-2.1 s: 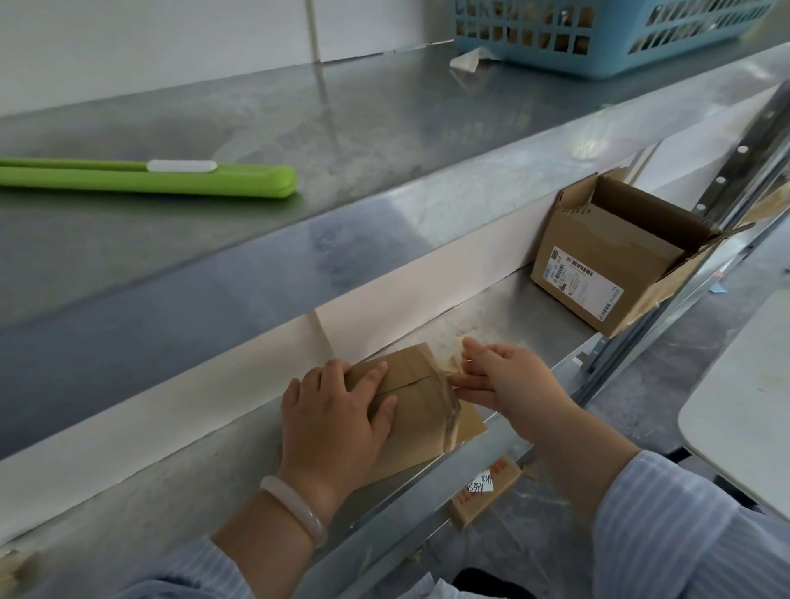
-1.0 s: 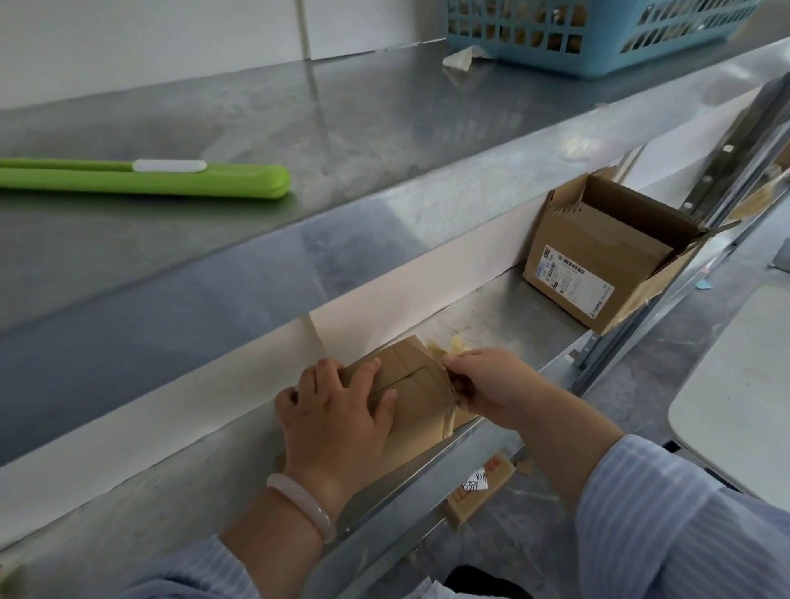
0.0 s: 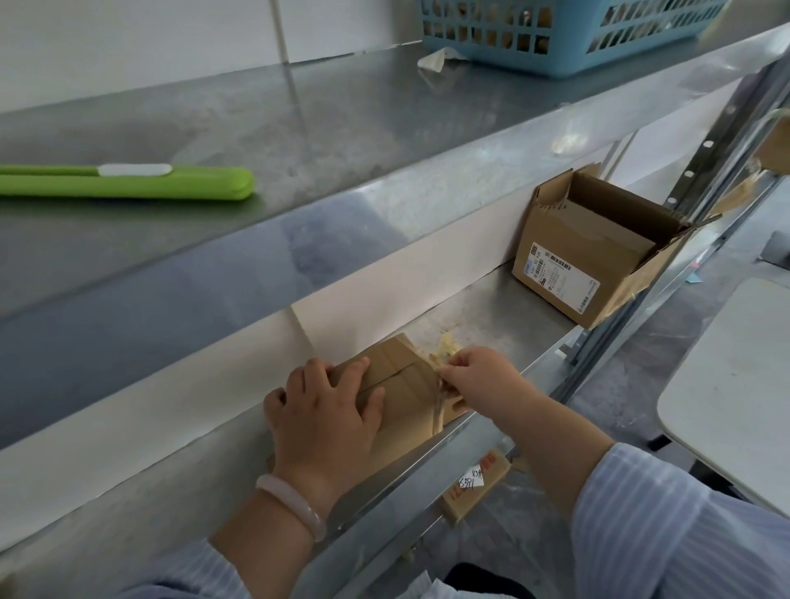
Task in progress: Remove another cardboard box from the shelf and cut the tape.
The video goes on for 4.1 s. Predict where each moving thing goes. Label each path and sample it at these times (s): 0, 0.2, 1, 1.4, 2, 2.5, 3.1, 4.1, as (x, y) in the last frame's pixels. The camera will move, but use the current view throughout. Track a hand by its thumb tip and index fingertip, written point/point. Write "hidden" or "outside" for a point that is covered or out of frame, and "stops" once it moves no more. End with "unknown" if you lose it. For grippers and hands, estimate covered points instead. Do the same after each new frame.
crumpled wad of yellowish tape: (436, 358) (438, 360) (419, 339) (419, 339) (419, 339) (419, 339) (428, 345) (429, 334)
left hand: (377, 389)/(359, 367) (375, 388)/(358, 367) (376, 373)/(357, 347) (375, 374)/(355, 348) (376, 375)/(356, 348) (375, 377)/(355, 350) (377, 378)/(355, 350) (381, 382)/(361, 356)
right hand: (437, 368)/(438, 380) (435, 373)/(433, 379) (443, 374)/(439, 376) (430, 358)/(436, 362) (429, 385)/(435, 373) (439, 353)/(443, 370) (444, 351)/(441, 366) (456, 330)/(445, 341)

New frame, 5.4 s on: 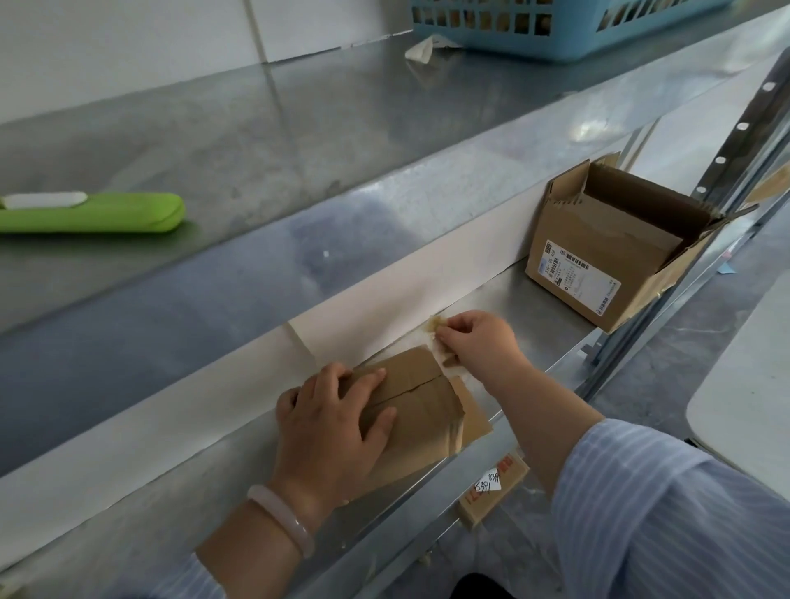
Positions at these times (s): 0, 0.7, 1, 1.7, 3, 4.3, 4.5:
crumpled wad of yellowish tape: (436, 325) (435, 337) (421, 354) (423, 349) (477, 285) hidden hidden
left hand: (389, 407)/(376, 375) (391, 405)/(379, 372) (391, 405)/(379, 374) (394, 406)/(380, 369) (388, 396)/(366, 367) (331, 405)/(273, 394) (284, 433)/(302, 443)
right hand: (439, 331)/(439, 332) (444, 333)/(434, 339) (421, 353)/(422, 346) (430, 348)/(423, 346) (476, 278)/(479, 274) (448, 340)/(434, 343) (440, 357)/(422, 360)

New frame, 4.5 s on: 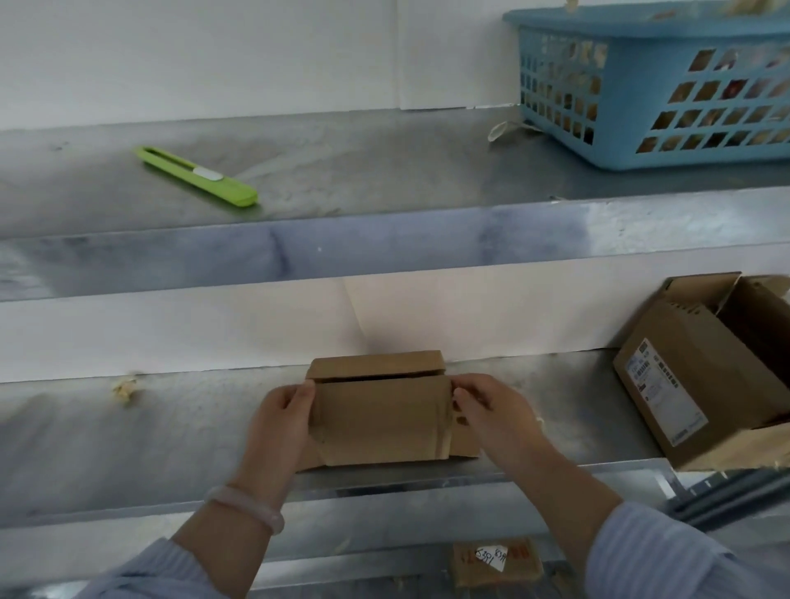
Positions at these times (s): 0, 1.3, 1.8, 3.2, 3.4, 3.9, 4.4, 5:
small cardboard box with white and yellow shipping label: (378, 411) (387, 383) (403, 434) (365, 431) (365, 419) (366, 422) (359, 418) (351, 430)
left hand: (309, 378)/(319, 393) (320, 408)/(323, 352) (330, 513)/(362, 453) (368, 443)/(352, 399) (365, 430)/(351, 387) (371, 448)/(344, 398) (373, 456)/(346, 391) (334, 481)/(311, 431)
right hand: (458, 389)/(441, 383) (458, 367)/(457, 338) (447, 431)/(454, 412) (377, 438)/(393, 388) (377, 422)/(390, 378) (373, 427)/(394, 395) (369, 441)/(386, 387) (397, 464)/(422, 406)

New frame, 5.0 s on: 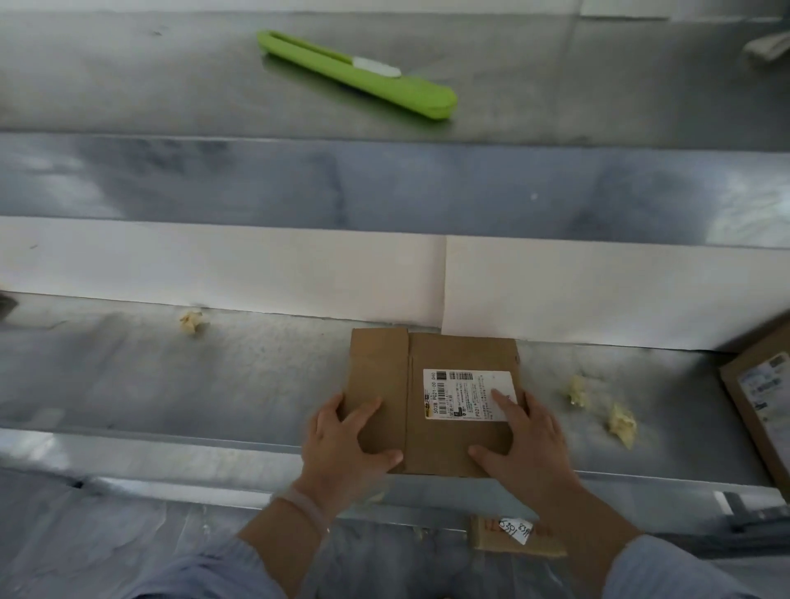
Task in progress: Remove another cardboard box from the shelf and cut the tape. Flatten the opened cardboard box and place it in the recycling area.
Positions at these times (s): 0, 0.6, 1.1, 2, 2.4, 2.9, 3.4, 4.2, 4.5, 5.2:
small cardboard box with white and yellow shipping label: (432, 404) (326, 437) (59, 414) outside outside outside outside stops
left hand: (400, 449)/(377, 393) (224, 472)/(218, 417) outside outside outside outside outside outside outside outside
right hand: (467, 443)/(496, 386) (313, 499)/(370, 433) outside/(30, 388) outside outside outside outside outside outside outside

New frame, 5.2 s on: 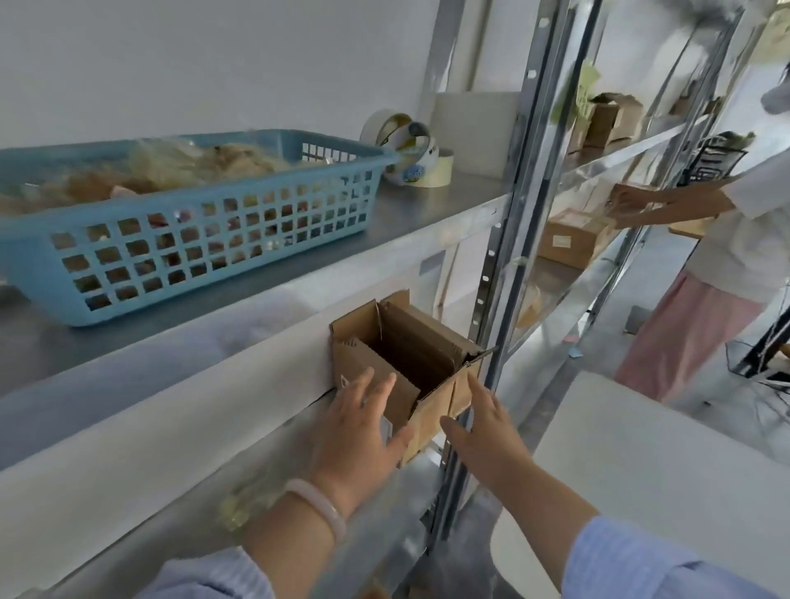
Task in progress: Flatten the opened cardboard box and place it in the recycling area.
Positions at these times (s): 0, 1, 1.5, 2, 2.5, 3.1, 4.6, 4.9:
open cardboard box with white and blue label: (393, 380) (364, 404) (329, 438) (180, 568) outside outside outside outside
left hand: (413, 422)/(394, 366) (332, 431)/(340, 425) (251, 449)/(219, 429) outside outside outside outside outside
right hand: (441, 414)/(468, 366) (426, 403)/(426, 416) (392, 413)/(394, 390) (251, 512)/(224, 454) outside outside outside outside

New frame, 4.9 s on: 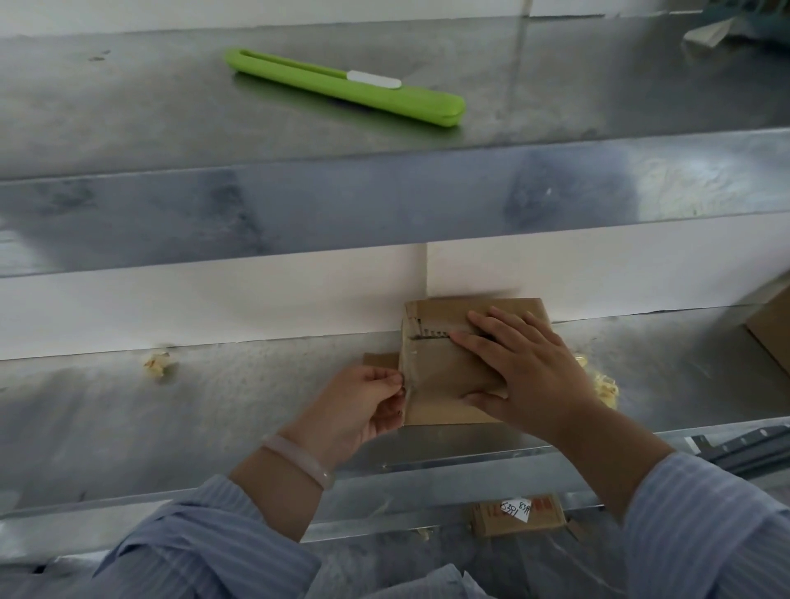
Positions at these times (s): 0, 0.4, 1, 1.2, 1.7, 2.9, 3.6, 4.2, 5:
open cardboard box with white and blue label: (473, 362) (472, 361) (472, 358) (473, 358) (471, 355) (467, 363) (467, 366) (462, 376) (456, 390)
left hand: (401, 379)/(407, 382) (392, 370)/(399, 377) (403, 381)/(401, 373) (395, 377)/(401, 378) (382, 375)/(392, 383) (379, 314)/(374, 320) (396, 362)/(398, 361) (387, 386)/(398, 363) (392, 336)/(404, 332)
right hand: (464, 395)/(457, 331) (465, 394)/(458, 332) (462, 390)/(459, 328) (463, 390)/(459, 328) (459, 387)/(459, 325) (459, 401)/(452, 337) (461, 409)/(452, 343) (446, 373)/(446, 328) (434, 399)/(430, 351)

